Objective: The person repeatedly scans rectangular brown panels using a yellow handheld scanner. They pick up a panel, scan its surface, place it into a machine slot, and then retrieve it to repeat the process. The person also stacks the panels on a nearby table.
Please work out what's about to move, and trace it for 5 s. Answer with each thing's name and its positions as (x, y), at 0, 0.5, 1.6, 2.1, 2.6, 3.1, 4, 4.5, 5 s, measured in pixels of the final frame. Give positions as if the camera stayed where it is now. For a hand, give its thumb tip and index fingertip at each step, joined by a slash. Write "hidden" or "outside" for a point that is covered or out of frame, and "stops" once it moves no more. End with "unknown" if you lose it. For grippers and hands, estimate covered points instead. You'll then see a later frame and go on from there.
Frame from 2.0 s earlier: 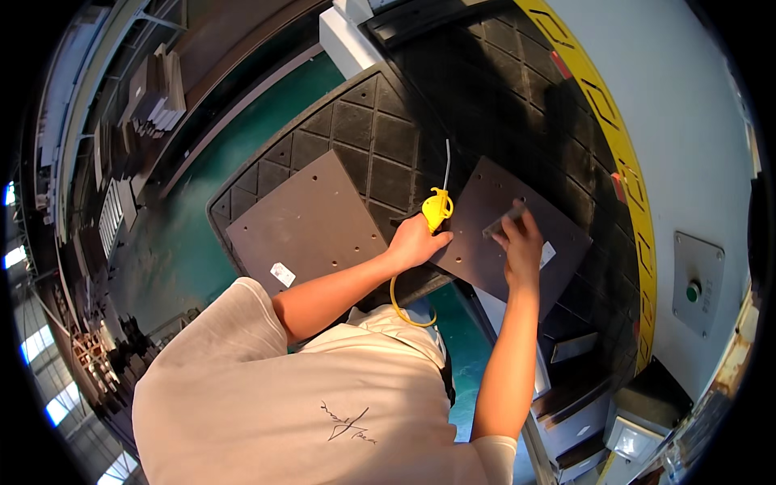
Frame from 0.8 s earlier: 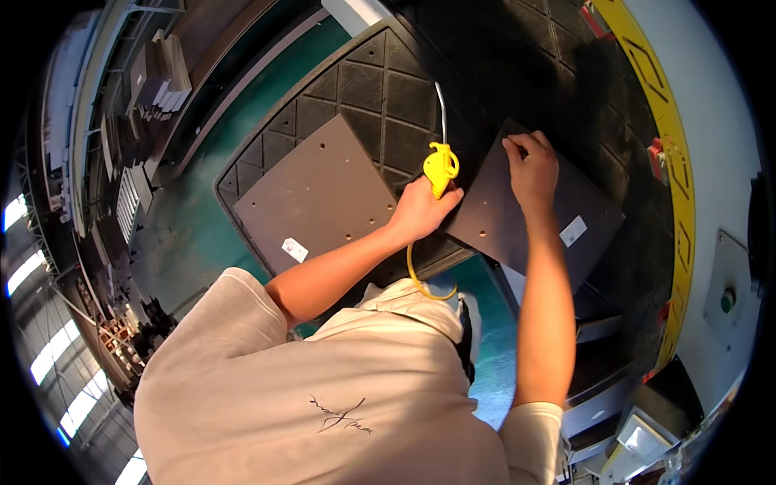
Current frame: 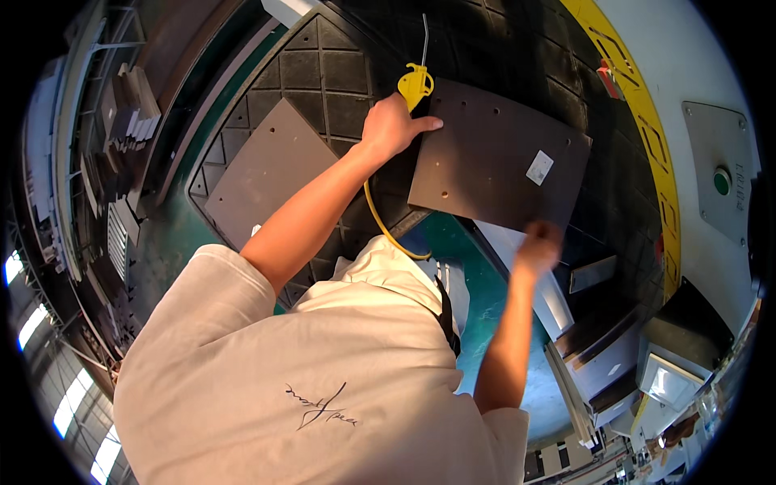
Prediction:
yellow air blow gun: (415, 86) (408, 70) (466, 124) (486, 227) (462, 276) (566, 288) (577, 282) (651, 291) (496, 338)
brown drilled panel with white label: (498, 155) (489, 145) (494, 142) (494, 142) (488, 142) (493, 114) (530, 36) (532, 34) (538, 36)
left hand: (439, 125)/(402, 114) (430, 95)/(394, 96) (504, 171)/(488, 178) (469, 209)/(443, 238) (456, 235)/(467, 208) (479, 194)/(487, 146) (542, 85)/(543, 42) (541, 84)/(540, 45) (538, 79)/(533, 38)
right hand: (536, 221)/(537, 225) (567, 164)/(567, 160) unknown

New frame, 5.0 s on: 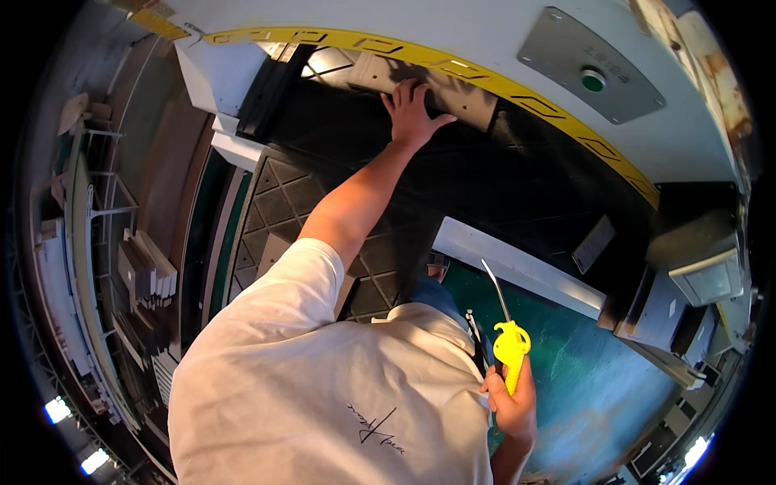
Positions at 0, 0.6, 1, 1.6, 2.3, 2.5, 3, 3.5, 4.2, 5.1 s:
yellow air blow gun: (512, 347) (544, 381) (548, 378) (551, 367) (531, 379) (529, 375) (530, 372) (543, 374) (543, 382) (525, 383)
left hand: (451, 116)/(426, 86) (541, 206)/(539, 209) (575, 235)/(572, 215) (584, 221)/(577, 222) (578, 241)/(573, 224) (575, 245)/(573, 225) (578, 235)/(573, 226) (576, 241)/(571, 228) (575, 242)/(573, 224) (579, 234)/(572, 222)
right hand: (495, 372)/(503, 350) (523, 398)/(530, 383) (539, 397)/(537, 372) (533, 381)/(533, 364) (517, 393)/(518, 381) (514, 392)/(517, 379) (516, 390)/(517, 378) (522, 387)/(527, 370) (524, 393)/(527, 380) (509, 399)/(511, 387)

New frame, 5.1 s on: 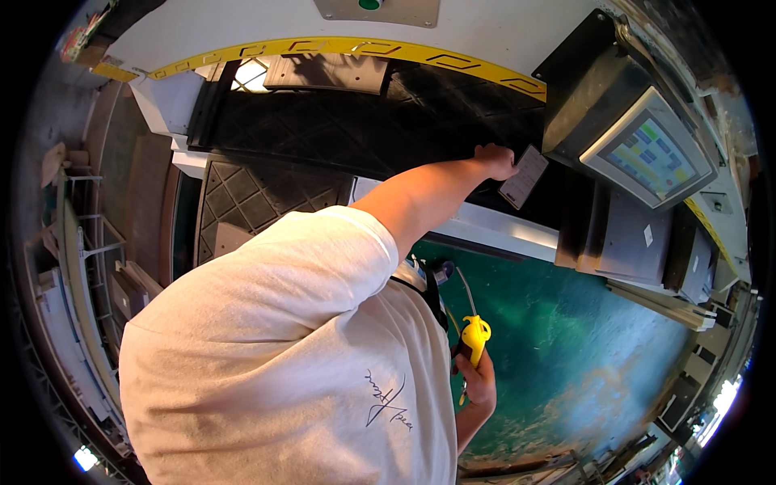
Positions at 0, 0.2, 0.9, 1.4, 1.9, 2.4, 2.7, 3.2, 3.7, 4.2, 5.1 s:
yellow air blow gun: (475, 335) (475, 334) (474, 335) (474, 336) (521, 351) (489, 344) (485, 346) (501, 331) (475, 274) (444, 219) (362, 179)
brown drilled panel with white label: (327, 70) (327, 70) (327, 70) (327, 70) (327, 70) (327, 70) (327, 70) (327, 70) (327, 71) (353, 118) (362, 138)
left hand: (516, 176)/(508, 166) (511, 189)/(506, 170) (514, 184)/(507, 169) (513, 179)/(507, 169) (514, 180)/(506, 168) (511, 187)/(507, 168) (511, 188)/(507, 169) (505, 157)/(500, 158) (346, 100)/(328, 72) (362, 158)/(353, 135) (312, 162)/(292, 136)

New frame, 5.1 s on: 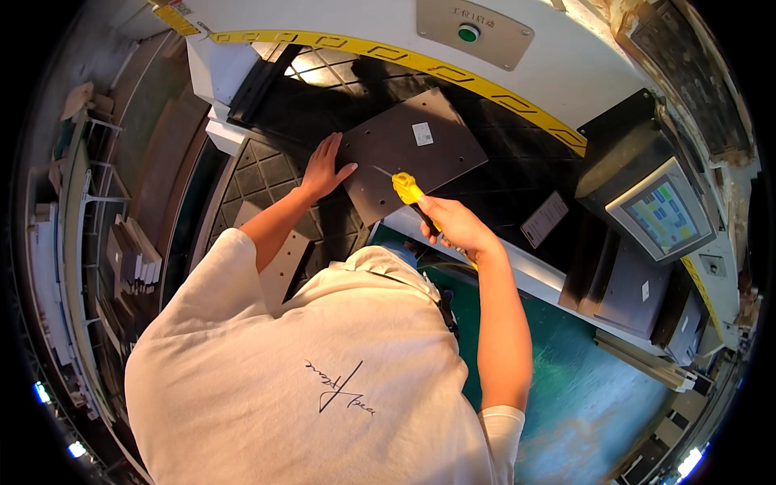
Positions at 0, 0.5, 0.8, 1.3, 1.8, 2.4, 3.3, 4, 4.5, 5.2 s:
yellow air blow gun: (409, 190) (421, 189) (488, 155) (493, 153) (448, 207) (451, 230) (491, 195) (490, 130) (459, 209) (468, 266)
brown drilled panel with white label: (409, 153) (409, 153) (410, 153) (410, 153) (412, 152) (392, 125) (391, 82) stops
left hand: (353, 164)/(339, 134) (356, 173)/(345, 132) (359, 175)/(349, 130) (357, 179)/(348, 129) (348, 200)/(360, 148) (385, 175)/(355, 139) (409, 108)/(369, 84) (409, 109)/(378, 103) (409, 108)/(375, 101) (389, 129)/(391, 149)
right hand: (422, 196)/(418, 213) (434, 197)/(424, 211) (489, 164)/(476, 178) (490, 163)/(477, 172) (441, 235)/(430, 218) (446, 259)/(438, 240) (458, 245)/(459, 204) (440, 185)/(462, 141) (440, 241)/(435, 222) (457, 288)/(455, 283)

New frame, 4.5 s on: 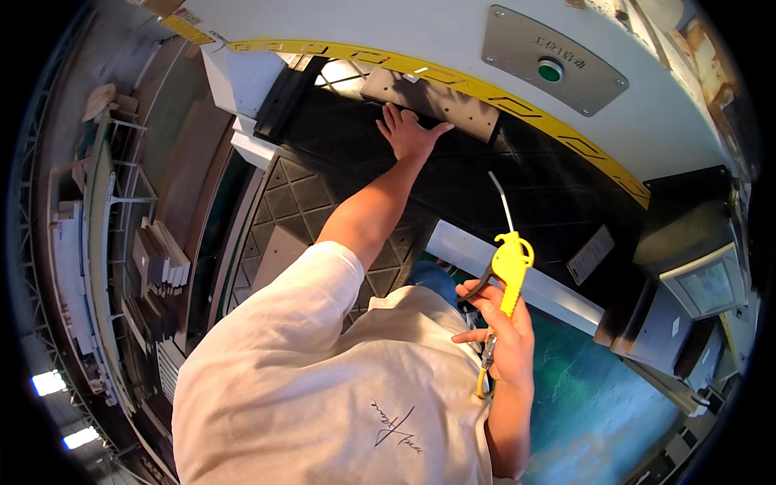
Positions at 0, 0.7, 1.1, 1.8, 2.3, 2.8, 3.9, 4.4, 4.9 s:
yellow air blow gun: (512, 263) (512, 308) (522, 332) (500, 428) (514, 474) (506, 423) (507, 386) (508, 383) (519, 385)
left hand: (450, 125)/(413, 116) (431, 152)/(432, 173) (496, 215)/(483, 229) (579, 242)/(566, 233) (572, 253)/(568, 237) (578, 241)/(569, 233) (577, 244)/(570, 233) (574, 252)/(569, 239) (577, 243)/(572, 236)
right hand: (490, 300)/(485, 274) (499, 331)/(496, 324) (504, 356)/(504, 341) (490, 443)/(488, 431) (500, 484)/(506, 472) (485, 440)/(491, 418) (489, 406)/(493, 390) (491, 401)/(497, 385) (498, 403)/(503, 387)

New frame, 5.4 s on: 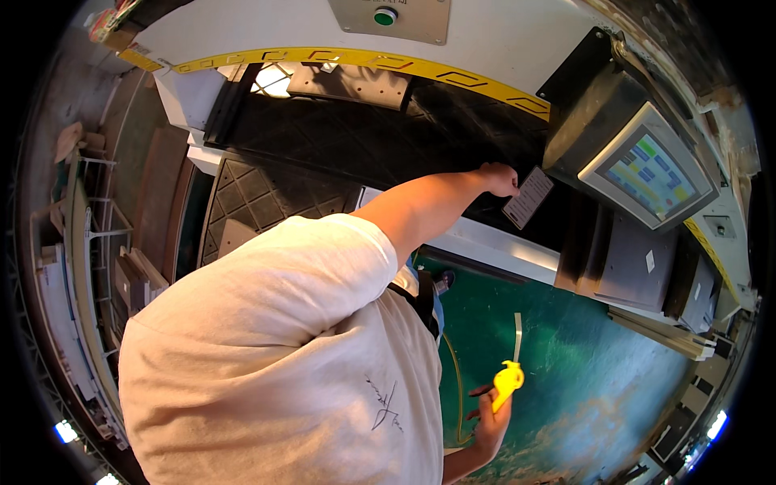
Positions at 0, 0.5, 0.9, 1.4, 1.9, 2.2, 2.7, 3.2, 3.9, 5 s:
yellow air blow gun: (507, 381) (495, 380) (515, 379) (497, 378) (480, 371) (480, 361) (470, 309) (479, 247) (445, 152) (422, 179)
brown drilled panel with white label: (348, 82) (348, 82) (348, 82) (348, 82) (348, 82) (348, 82) (348, 82) (351, 86) (374, 153) (380, 180)
left hand: (518, 196)/(512, 189) (519, 199)/(512, 189) (519, 199)/(512, 190) (519, 199)/(511, 190) (516, 207)/(511, 191) (521, 198)/(512, 190) (383, 118)/(378, 109) (376, 121)/(357, 91) (320, 149)/(317, 135) (310, 179)/(307, 161)
right hand: (487, 393)/(492, 382) (474, 392)/(477, 380) (489, 389)/(499, 372) (476, 390)/(479, 375) (461, 388)/(463, 373) (459, 379)/(463, 361) (454, 331)/(457, 322) (479, 267)/(459, 244) (443, 164)/(435, 186) (422, 192)/(421, 202)

